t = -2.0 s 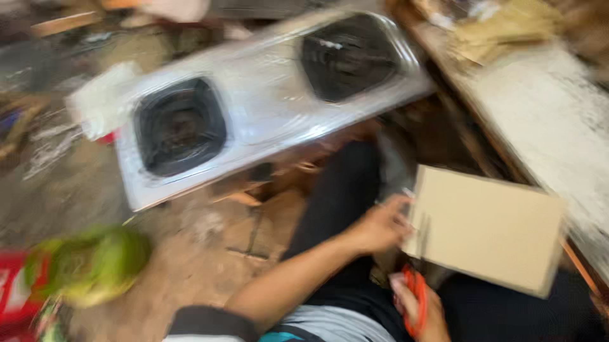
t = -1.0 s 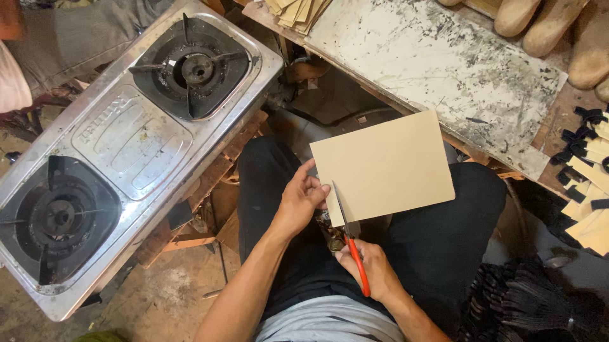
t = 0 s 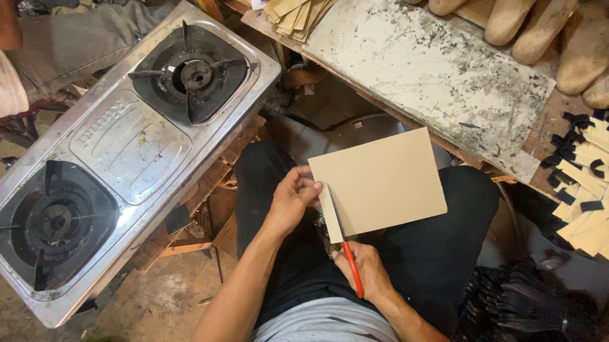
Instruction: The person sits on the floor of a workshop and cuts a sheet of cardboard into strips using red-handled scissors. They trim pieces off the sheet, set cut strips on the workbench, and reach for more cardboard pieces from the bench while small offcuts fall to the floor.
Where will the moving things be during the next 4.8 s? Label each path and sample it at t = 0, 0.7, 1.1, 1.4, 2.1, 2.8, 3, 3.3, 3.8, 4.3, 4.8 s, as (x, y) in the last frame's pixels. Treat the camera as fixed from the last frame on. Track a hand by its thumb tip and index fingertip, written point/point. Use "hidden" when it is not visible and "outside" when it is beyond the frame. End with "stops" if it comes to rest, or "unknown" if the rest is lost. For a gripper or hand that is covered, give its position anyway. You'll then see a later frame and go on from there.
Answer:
red-handled scissors: (345, 241) (348, 245) (342, 220) (353, 231) (393, 239) (441, 233) (438, 234) (431, 233) (429, 237) (425, 234) (377, 262)
beige cardboard sheet: (379, 183) (371, 174) (383, 177) (412, 175) (454, 214) (447, 216) (447, 216) (447, 216) (447, 216) (446, 216) (388, 130)
narrow cardboard strip: (329, 211) (326, 205) (329, 211) (339, 221) (382, 228) (310, 143) (292, 93) (290, 7) outside outside hidden
left hand: (321, 185)/(318, 170) (316, 180)/(309, 156) (322, 192)/(317, 161) (332, 198)/(328, 158) (383, 210)/(387, 189) (305, 147)/(309, 144) (288, 123)/(292, 119) (282, 45)/(280, 16) outside (372, 229)/(374, 213) (333, 181)/(335, 169)
right hand: (336, 254)/(343, 264) (348, 267)/(351, 277) (337, 237)/(336, 233) (342, 245)/(340, 231) (385, 258)/(384, 258) (423, 247)/(409, 248) (423, 249)/(408, 248) (414, 247)/(400, 246) (411, 249)/(397, 248) (408, 251)/(395, 248) (369, 282)/(372, 290)

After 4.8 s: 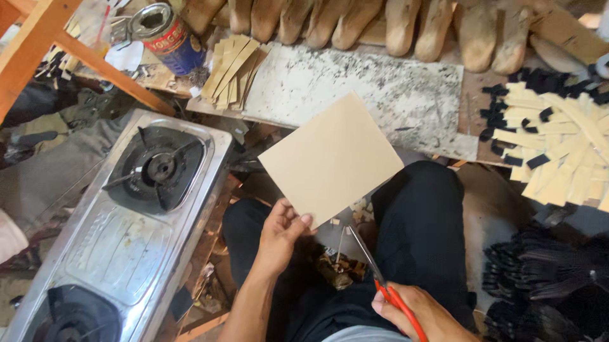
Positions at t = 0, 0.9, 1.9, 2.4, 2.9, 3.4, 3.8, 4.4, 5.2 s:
red-handled scissors: (379, 279) (357, 275) (355, 276) (353, 268) (352, 268) (348, 272) (345, 274) (343, 273) (382, 273)
beige cardboard sheet: (331, 160) (352, 186) (355, 189) (360, 194) (362, 197) (354, 201) (349, 203) (348, 205) (406, 218)
narrow cardboard strip: hidden hidden hidden hidden hidden (324, 245) (313, 245) (321, 249) (360, 243)
left hand: (309, 217)/(307, 205) (326, 239)/(324, 226) (322, 235)/(308, 208) (323, 236)/(310, 207) (326, 239)/(314, 211) (313, 226)/(304, 200) (306, 228)/(297, 201) (311, 233)/(300, 203) (352, 221)/(347, 196)
right hand: (377, 302)/(385, 309) (350, 292)/(360, 292) (350, 294)/(366, 302) (347, 288)/(360, 294) (348, 285)/(357, 290) (345, 290)/(354, 293) (342, 294)/(357, 305) (338, 287)/(350, 293) (377, 292)/(384, 307)

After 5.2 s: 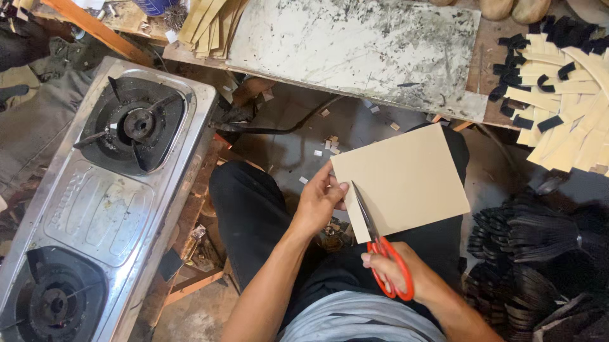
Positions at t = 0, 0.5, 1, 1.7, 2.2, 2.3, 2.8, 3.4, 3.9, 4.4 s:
red-handled scissors: (374, 237) (362, 229) (361, 223) (376, 214) (382, 203) (382, 196) (441, 179) (431, 181) (431, 185) (433, 191)
beige cardboard sheet: (402, 182) (398, 182) (402, 180) (420, 165) (429, 161) (430, 155) (434, 164) stops
narrow cardboard strip: (353, 207) (341, 206) (344, 208) (362, 195) (375, 191) (376, 186) (309, 136) (226, 52) (200, 1) (203, 6)
left hand: (346, 185)/(342, 159) (339, 190)/(337, 163) (341, 193)/(335, 159) (358, 181)/(366, 157) (369, 175)/(377, 154) (371, 171)/(377, 151) (299, 148)/(301, 143) (227, 95)/(216, 70) (195, 29)/(175, 15) (377, 195)/(376, 172)
right hand: (367, 256)/(374, 269) (360, 250)/(359, 253) (352, 240)/(356, 237) (369, 227)/(370, 225) (373, 220)/(367, 211) (377, 217)/(373, 212) (424, 190)/(414, 195) (415, 197)/(403, 200) (414, 200)/(401, 201) (423, 214)/(403, 214)

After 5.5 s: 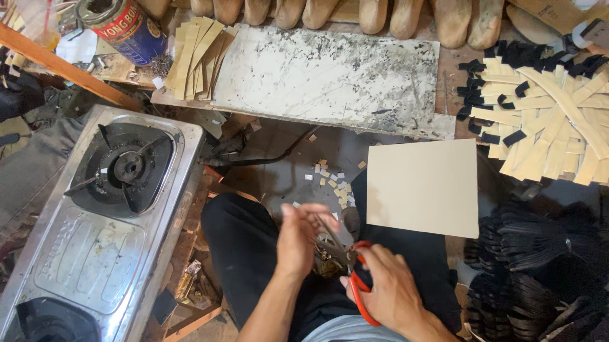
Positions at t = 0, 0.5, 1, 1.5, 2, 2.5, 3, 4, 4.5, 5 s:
red-handled scissors: (349, 258) (334, 255) (346, 253) (347, 254) (360, 250) (360, 268) (376, 271) (354, 259) (344, 239) (351, 244)
beige cardboard sheet: (422, 187) (422, 187) (422, 187) (422, 187) (422, 187) (420, 187) (339, 140) (346, 170) (339, 159) (349, 164)
left hand: (285, 207)/(325, 211) (319, 234)/(326, 237) (242, 223)/(267, 224) (308, 238)/(311, 244) (258, 217)/(271, 225) (374, 213)/(374, 197) (310, 200)/(314, 185) (320, 222)/(322, 203) (315, 206)/(317, 188) (323, 209)/(326, 188)
right hand: (345, 282)/(355, 248) (342, 283)/(351, 237) (353, 281)/(365, 241) (355, 283)/(366, 239) (361, 287)/(374, 242) (361, 315)/(363, 280) (371, 303)/(374, 294) (347, 284)/(352, 272) (337, 263)/(342, 254) (345, 267)/(353, 271)

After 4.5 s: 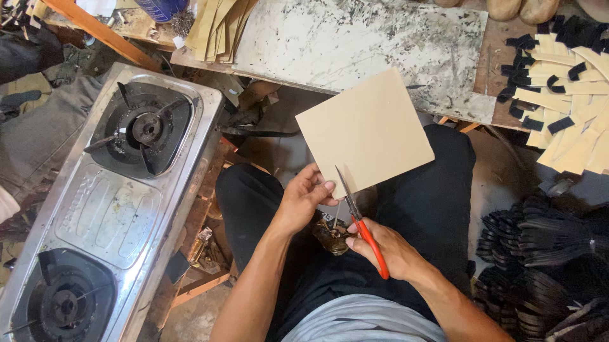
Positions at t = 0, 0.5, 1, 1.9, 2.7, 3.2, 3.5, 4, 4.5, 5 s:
red-handled scissors: (358, 219) (365, 224) (365, 226) (365, 229) (365, 229) (363, 234) (363, 238) (366, 224) (380, 224) (391, 215)
beige cardboard sheet: (365, 133) (375, 140) (378, 143) (383, 158) (390, 171) (387, 176) (386, 182) (409, 190) (420, 192) (435, 197)
narrow cardboard strip: hidden hidden hidden hidden (347, 205) (345, 203) (340, 206) (352, 210) (368, 213) (380, 217)
left hand: (331, 183)/(335, 165) (340, 187)/(344, 165) (336, 177)/(325, 150) (342, 190)/(337, 161) (341, 190)/(329, 156) (337, 181)/(324, 150) (335, 181)/(323, 148) (348, 196)/(340, 159) (363, 200)/(355, 159) (374, 198)/(366, 163)
right hand: (349, 241)/(354, 233) (357, 246)/(364, 251) (357, 245)/(365, 251) (355, 246)/(364, 254) (351, 246)/(357, 250) (354, 250)/(362, 258) (361, 260)/(366, 273) (357, 243)/(359, 244) (368, 243)/(362, 234) (379, 229)/(377, 234)

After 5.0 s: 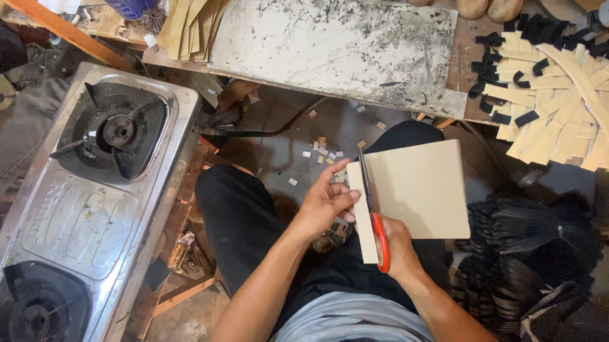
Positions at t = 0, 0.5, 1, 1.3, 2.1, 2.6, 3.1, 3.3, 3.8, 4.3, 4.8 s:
red-handled scissors: (373, 211) (405, 200) (397, 200) (398, 201) (391, 202) (393, 203) (371, 236) (353, 242) stops
beige cardboard sheet: (417, 191) (417, 191) (417, 191) (417, 191) (417, 191) (413, 191) (316, 130) (313, 134) (337, 150) (340, 150) (343, 153)
narrow cardboard strip: (363, 213) (285, 140) outside (173, 19) hidden hidden hidden hidden hidden hidden hidden
left hand: (356, 195)/(347, 160) (276, 158)/(271, 151) (171, 26)/(166, 5) (195, 85)/(183, 61) (192, 58)/(187, 47) (364, 208)/(368, 199) (297, 172)/(299, 160) (296, 184)/(293, 160) (310, 200)/(307, 168) (314, 203)/(310, 170) (315, 205)/(314, 175)
right hand: (362, 225)/(361, 230) (390, 217)/(390, 225) (382, 218)/(382, 222) (384, 219)/(384, 224) (377, 217)/(382, 220) (382, 224)/(381, 224) (369, 264)/(370, 266) (347, 265)/(355, 264) (337, 263)/(343, 255) (340, 263)/(347, 255) (342, 263)/(348, 259)

